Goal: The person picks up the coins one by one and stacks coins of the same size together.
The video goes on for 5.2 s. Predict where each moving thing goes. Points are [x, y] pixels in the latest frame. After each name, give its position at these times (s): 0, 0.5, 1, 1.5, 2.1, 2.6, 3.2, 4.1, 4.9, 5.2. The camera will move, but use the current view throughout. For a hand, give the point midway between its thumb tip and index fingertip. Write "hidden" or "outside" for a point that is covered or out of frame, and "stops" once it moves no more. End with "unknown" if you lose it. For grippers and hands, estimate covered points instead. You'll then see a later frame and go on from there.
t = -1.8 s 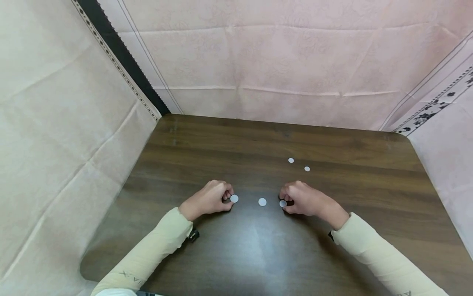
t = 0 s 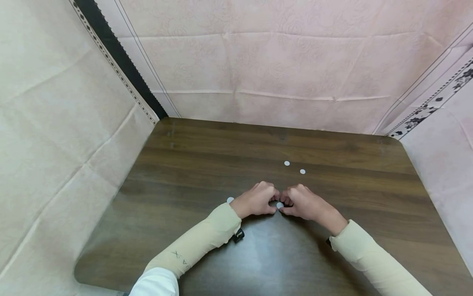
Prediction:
medium silver coin: hidden hidden hidden [299, 189] [298, 189] [297, 189] [297, 190] [290, 200] [282, 206] [281, 206]
right hand: [281, 208] [281, 209] [292, 201] [301, 190] [300, 192] [301, 191] [301, 193] [290, 202] [284, 209] [281, 209]

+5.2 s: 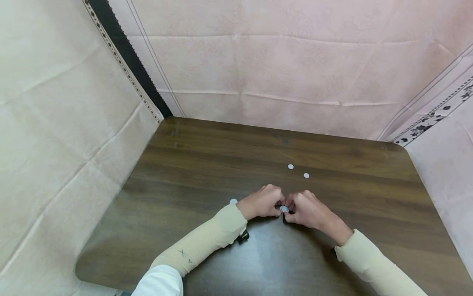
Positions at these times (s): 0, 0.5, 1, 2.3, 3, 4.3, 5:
right hand: [285, 212] [284, 211] [283, 211] [288, 209] [306, 180] stops

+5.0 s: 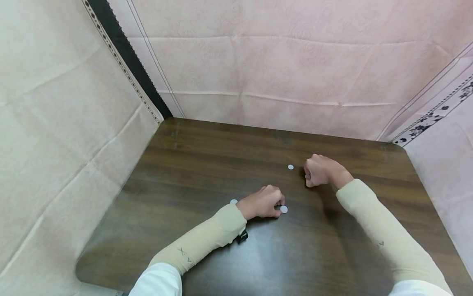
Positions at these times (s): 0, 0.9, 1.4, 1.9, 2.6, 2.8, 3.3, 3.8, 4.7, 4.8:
small silver coin: hidden [309, 198] [305, 209] [308, 211] stops
left hand: [279, 210] [280, 210] [280, 210] [280, 210] [278, 198] [278, 188] [286, 171] [290, 165] [292, 169] [292, 169]
right hand: [309, 180] [313, 198] [309, 209] [312, 212] stops

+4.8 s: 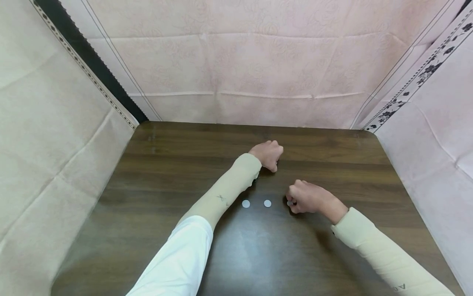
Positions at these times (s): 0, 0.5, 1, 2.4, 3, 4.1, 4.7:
small silver coin: hidden [274, 166] [275, 181] [288, 201] stops
left hand: [272, 164] [271, 168] [273, 183] [284, 204] stops

